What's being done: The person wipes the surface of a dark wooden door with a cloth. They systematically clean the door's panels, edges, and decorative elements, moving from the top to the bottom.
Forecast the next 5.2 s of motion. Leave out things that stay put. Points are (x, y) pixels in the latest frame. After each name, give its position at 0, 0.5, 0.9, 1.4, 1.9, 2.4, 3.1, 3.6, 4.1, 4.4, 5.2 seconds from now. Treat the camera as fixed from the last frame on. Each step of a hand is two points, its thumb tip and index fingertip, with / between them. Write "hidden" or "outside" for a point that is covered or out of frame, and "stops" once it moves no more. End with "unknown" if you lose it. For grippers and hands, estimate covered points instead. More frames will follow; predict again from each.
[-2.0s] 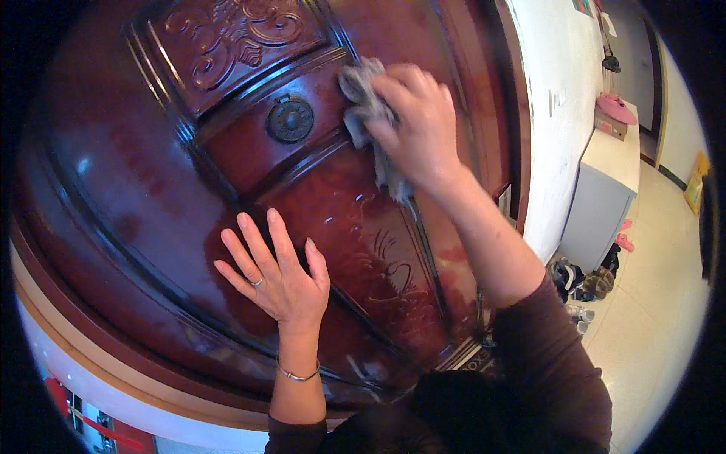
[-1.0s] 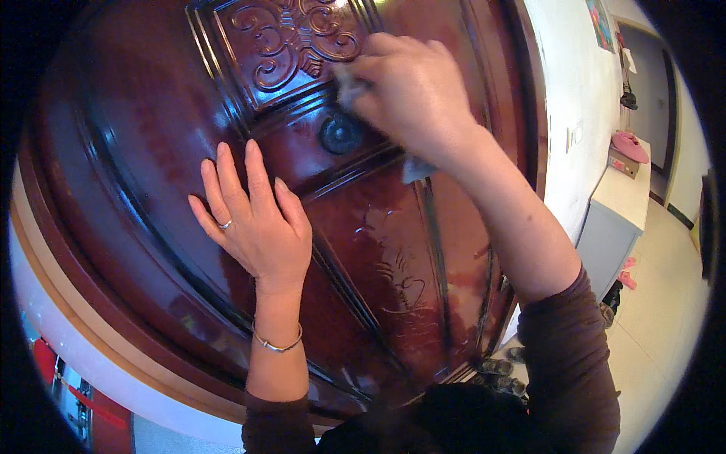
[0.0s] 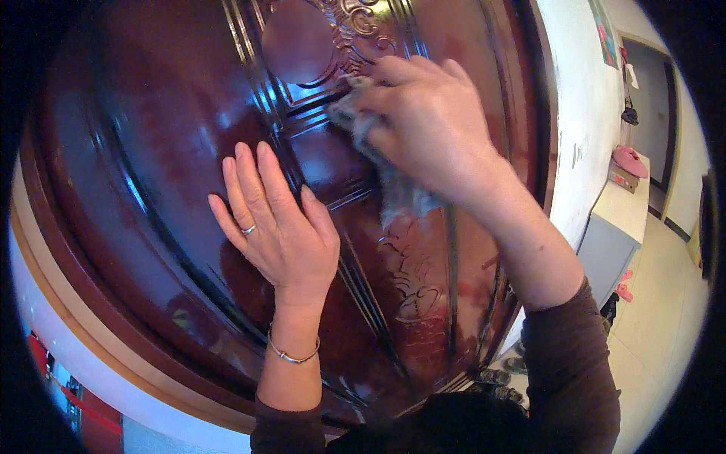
gray cleaning cloth: (372, 138) (377, 151) (435, 120) (440, 159) (415, 113) (351, 208) (429, 181) (360, 242) (370, 316) (314, 218) (277, 284)
left hand: (304, 187)/(260, 143) (304, 188)/(266, 145) (307, 186)/(271, 142) (319, 194)/(296, 147) (323, 193)/(313, 147) (331, 199)/(316, 158) (334, 201)/(321, 161) (356, 213)/(326, 169) (352, 234)/(325, 172) (304, 252)/(280, 185) (229, 269)/(212, 231)
right hand: (372, 124)/(372, 120) (387, 110)/(382, 99) (442, 95)/(432, 80) (438, 166)/(443, 142) (420, 132)/(422, 104) (355, 241)/(347, 221) (423, 186)/(434, 162) (348, 270)/(346, 248) (375, 326)/(366, 318) (326, 247)/(318, 226) (291, 312)/(277, 303)

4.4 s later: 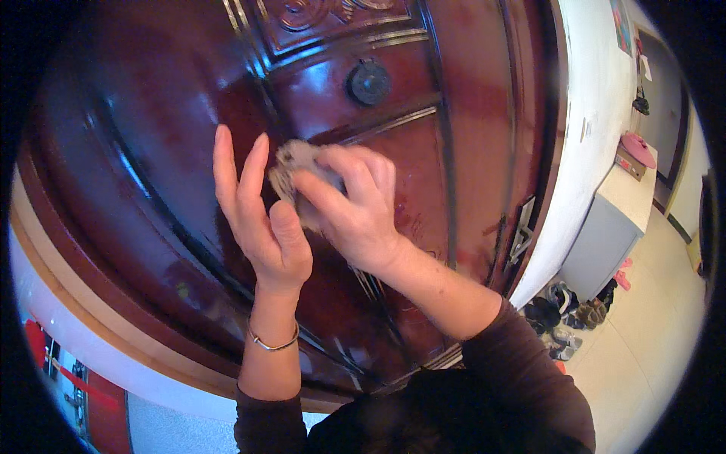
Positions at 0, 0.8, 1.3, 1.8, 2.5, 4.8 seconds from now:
gray cleaning cloth: (299, 173) (262, 245) (296, 296) (245, 285) (266, 340) (157, 243)
left hand: (280, 205)/(258, 136) (209, 229)/(193, 190) (257, 278)/(240, 254) (261, 330)/(249, 315) (268, 350)/(259, 345) (223, 330)/(203, 314)
right hand: (312, 204)/(302, 180) (277, 275)/(261, 264) (309, 314)/(294, 312) (263, 296)/(245, 289) (284, 350)/(269, 349) (179, 244)/(155, 245)

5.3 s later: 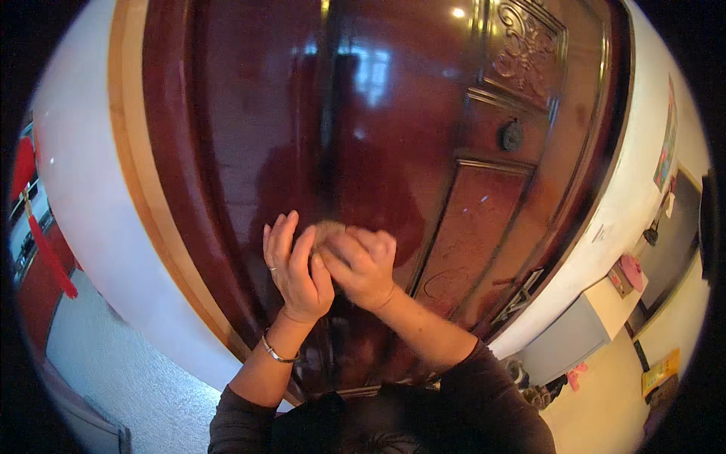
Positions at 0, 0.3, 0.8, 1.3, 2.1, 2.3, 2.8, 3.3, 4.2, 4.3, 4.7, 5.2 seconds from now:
gray cleaning cloth: (328, 236) (366, 293) (464, 213) (407, 316) (448, 320) (466, 314) (463, 317) (456, 326) (433, 349) (436, 348) (404, 351) (389, 357)
left hand: (320, 254)/(308, 224) (365, 275)/(370, 254) (404, 271)/(417, 249) (423, 289)/(438, 275) (437, 293)/(455, 284) (441, 295)/(458, 284) (458, 316)/(474, 307) unknown
right hand: (329, 265)/(321, 250) (364, 311)/(354, 305) (459, 219)/(469, 208) (404, 325)/(405, 320) (438, 324)/(458, 316) (464, 313)/(478, 315) (463, 317)/(478, 316) (453, 326)/(462, 326) (433, 344)/(434, 347) (432, 345)/(436, 347) (405, 350)/(408, 347) (381, 359)/(392, 357)

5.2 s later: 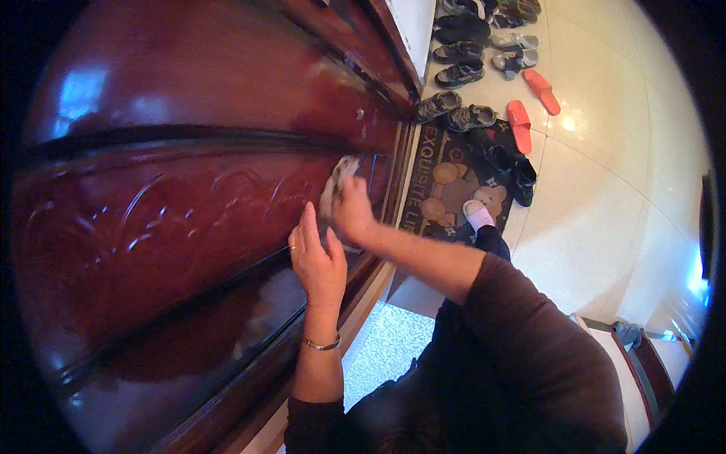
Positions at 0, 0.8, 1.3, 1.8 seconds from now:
gray cleaning cloth: (338, 185) (354, 208) (346, 225) (346, 211)
left hand: (329, 232)/(308, 204) (353, 230)/(339, 209) (325, 248)/(322, 223) (328, 254)/(328, 228)
right hand: (336, 200)/(340, 180) (355, 219)/(356, 197) (345, 245)/(344, 218) (342, 229)/(346, 206)

